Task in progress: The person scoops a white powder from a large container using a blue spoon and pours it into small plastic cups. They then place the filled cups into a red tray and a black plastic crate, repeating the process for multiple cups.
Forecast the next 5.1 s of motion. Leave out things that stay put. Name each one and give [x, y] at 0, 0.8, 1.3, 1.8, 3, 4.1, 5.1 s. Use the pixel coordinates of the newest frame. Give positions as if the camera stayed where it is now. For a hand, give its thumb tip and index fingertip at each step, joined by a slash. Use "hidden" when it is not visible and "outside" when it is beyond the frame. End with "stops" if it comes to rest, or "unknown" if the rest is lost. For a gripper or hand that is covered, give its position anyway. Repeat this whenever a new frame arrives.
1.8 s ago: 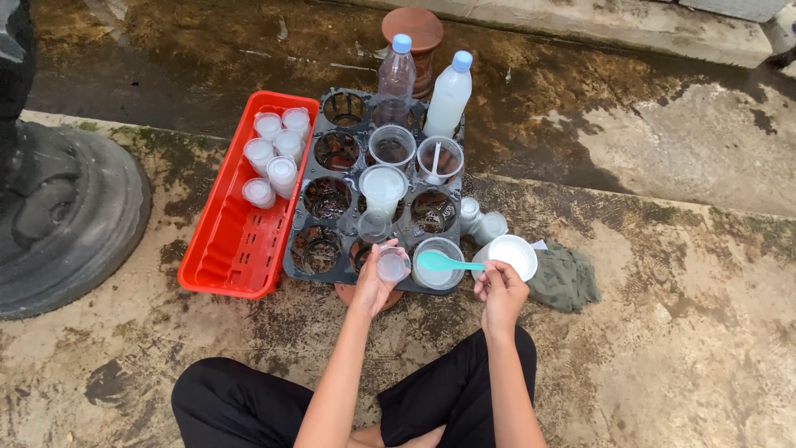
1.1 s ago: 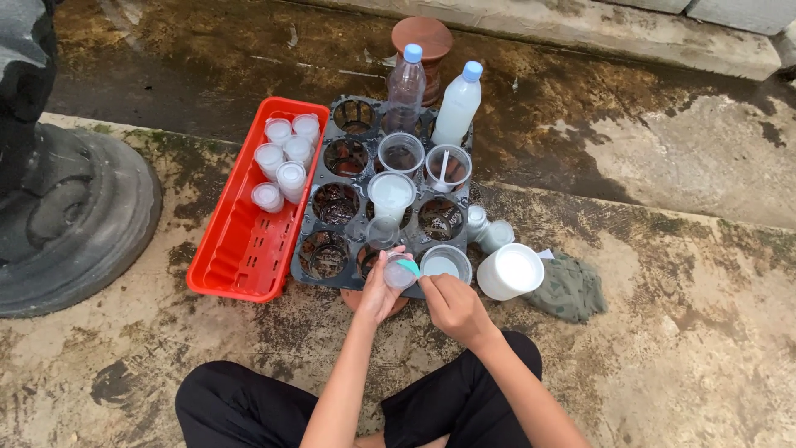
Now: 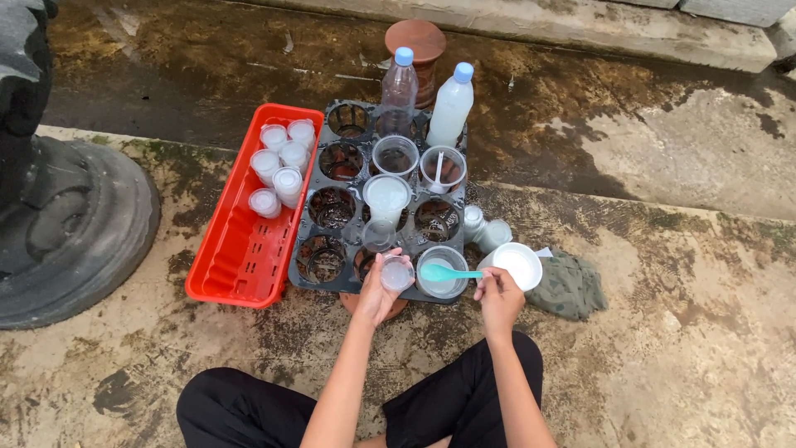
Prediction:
teal plastic spoon: [446, 274] [422, 266] [409, 272] [455, 277] [441, 271] [447, 277] [445, 268]
right hand: [488, 272]/[479, 271] [466, 264]/[459, 261] [428, 282]/[419, 275] [493, 287]/[486, 283] [487, 274]/[479, 268] [481, 275]/[475, 273] [489, 269]/[482, 264]

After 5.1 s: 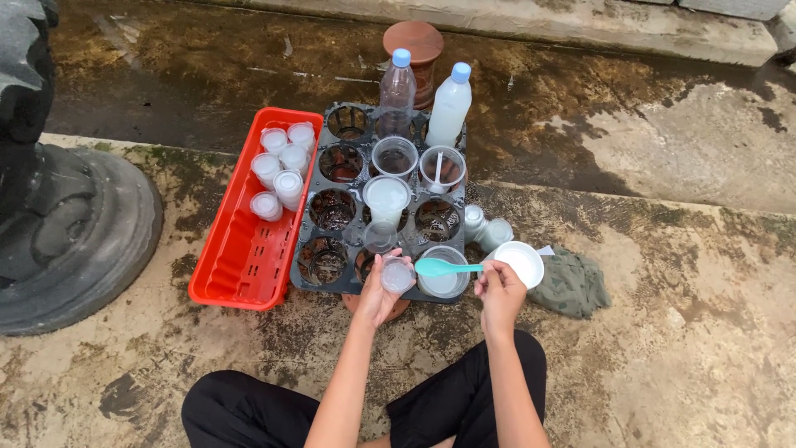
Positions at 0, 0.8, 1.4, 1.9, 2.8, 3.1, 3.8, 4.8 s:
teal plastic spoon: [444, 268] [416, 269] [446, 275] [450, 270] [421, 263] [416, 262] [453, 264] [451, 272]
right hand: [487, 268]/[481, 262] [441, 280]/[434, 273] [477, 271]/[472, 271] [494, 270]/[486, 265] [465, 254]/[453, 257] [440, 266]/[432, 260] [496, 275]/[488, 269] [494, 277]/[486, 274]

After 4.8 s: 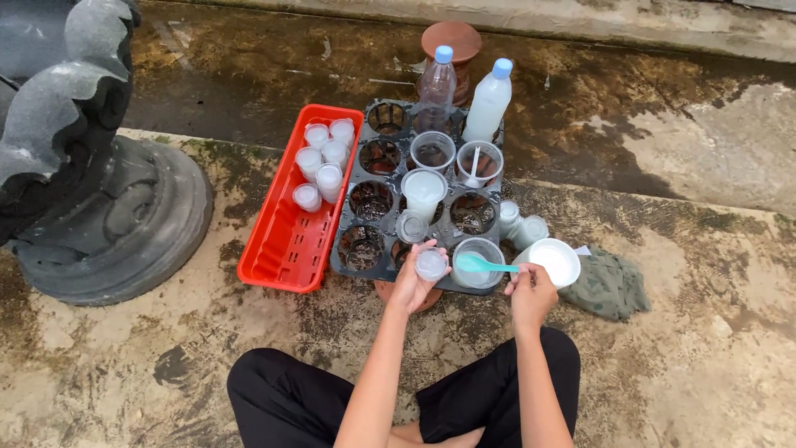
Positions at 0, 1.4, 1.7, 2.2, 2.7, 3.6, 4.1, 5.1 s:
teal plastic spoon: [481, 264] [448, 262] [478, 256] [477, 269] [481, 266] [458, 258] [452, 253] [483, 267]
right hand: [525, 269]/[516, 267] [477, 272]/[471, 265] [522, 267]/[515, 263] [509, 267]/[506, 264] [525, 267]/[516, 264] [505, 257]/[496, 254] [497, 252]/[488, 251] [510, 265]/[506, 263]

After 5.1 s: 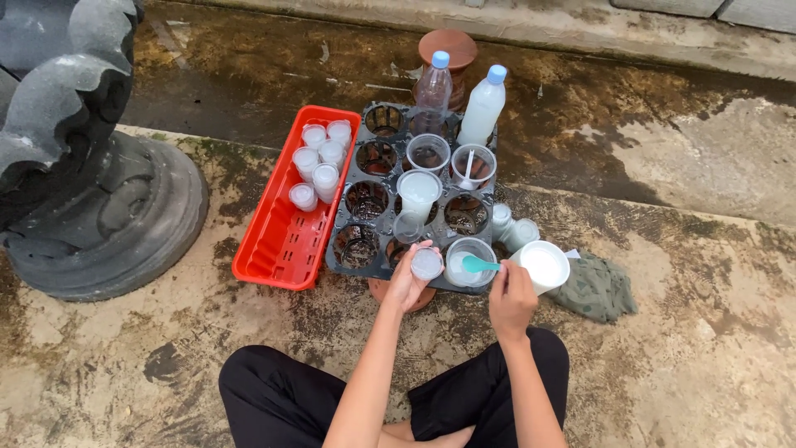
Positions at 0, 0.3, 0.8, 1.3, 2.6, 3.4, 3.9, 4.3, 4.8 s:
small clear plastic cup: [425, 264] [426, 265] [425, 265] [421, 268] [411, 277] [420, 279] [420, 279] [419, 279] [401, 262]
small clear round lid: [408, 227] [408, 227] [408, 227] [408, 227] [410, 270] [419, 275] [421, 275] [420, 275] [402, 259]
left hand: [414, 244]/[429, 240] [415, 244]/[430, 240] [414, 243]/[428, 239] [408, 244]/[424, 241] [415, 269]/[406, 257] [422, 269]/[393, 259] [427, 271]/[394, 260] [428, 271]/[396, 260] [412, 262]/[383, 252]
right hand: [505, 263]/[502, 261] [486, 265]/[484, 267] [496, 271]/[490, 263] [438, 287]/[447, 265] [399, 282]/[426, 252] [438, 257]/[418, 248] [425, 261]/[419, 255] [426, 261]/[421, 253] [411, 246]/[407, 241]

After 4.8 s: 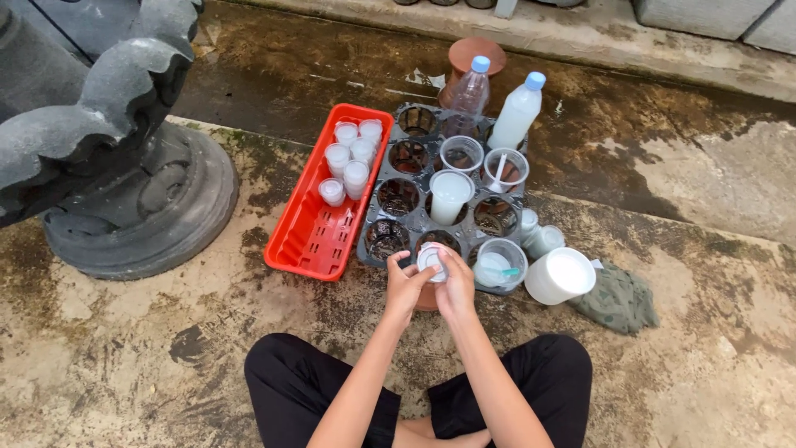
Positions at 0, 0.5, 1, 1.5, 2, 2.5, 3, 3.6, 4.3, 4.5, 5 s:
small clear plastic cup: [432, 264] [344, 224] [330, 187] [337, 189] [328, 185] stops
small clear round lid: [432, 261] [346, 224] [332, 186] [338, 188] [327, 183] stops
left hand: [439, 265]/[409, 254] [342, 223]/[332, 218] [302, 197]/[314, 197] [309, 189]/[324, 194] [305, 191]/[314, 192] [388, 201]/[390, 192] [543, 247]/[549, 235] [512, 248]/[504, 245] [516, 242]/[521, 246] [515, 239]/[521, 246] [525, 236]/[522, 237]
right hand: [439, 250]/[435, 244] [358, 237]/[359, 223] [341, 204]/[349, 191] [335, 203]/[348, 190] [327, 206]/[349, 194] [440, 215]/[448, 188] [539, 229]/[544, 213] [519, 238]/[522, 229] [523, 242]/[524, 238] [520, 241]/[525, 237] [543, 220]/[542, 217]

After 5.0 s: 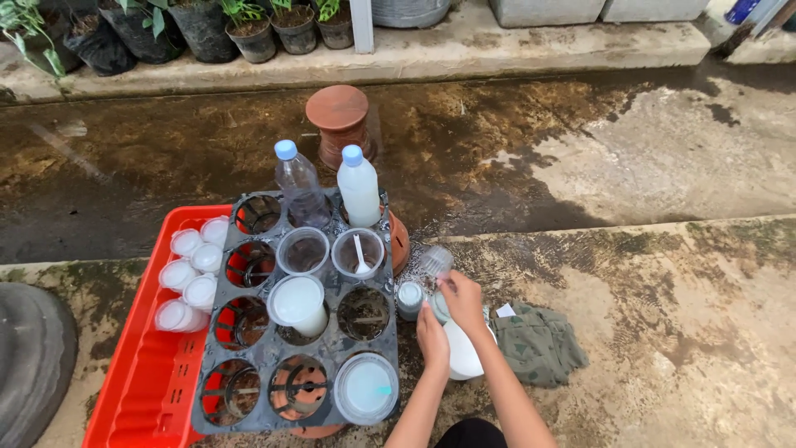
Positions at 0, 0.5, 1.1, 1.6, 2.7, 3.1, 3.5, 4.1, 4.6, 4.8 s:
teal plastic spoon: [382, 391] [382, 391] [388, 382] [392, 375] [393, 390] [393, 386] [388, 385] [388, 392] [385, 397] [386, 400]
small clear plastic cup: [434, 263] [406, 285] [332, 418] [334, 373] [339, 379] [339, 380] [337, 383] [335, 389] [329, 378] [331, 372]
small clear round lid: [443, 281] [411, 305] [322, 371] [293, 359] [293, 359] [293, 359] [293, 359] [319, 350] [311, 352] [282, 358]
left hand: [426, 308]/[429, 303] [410, 325]/[382, 295] [326, 390]/[348, 385] [305, 360]/[336, 344] [318, 366]/[346, 347] [318, 365]/[348, 346] [315, 366]/[347, 345] [322, 369]/[346, 346] [316, 361]/[336, 354] [309, 360]/[326, 344]
right hand: [441, 283]/[441, 279] [430, 313]/[421, 297] [344, 390]/[331, 374] [400, 376]/[400, 371] [410, 386]/[407, 387] [409, 386]/[406, 385] [403, 384]/[400, 380] [406, 399]/[402, 397] [405, 405]/[401, 403] [405, 408]/[403, 404]

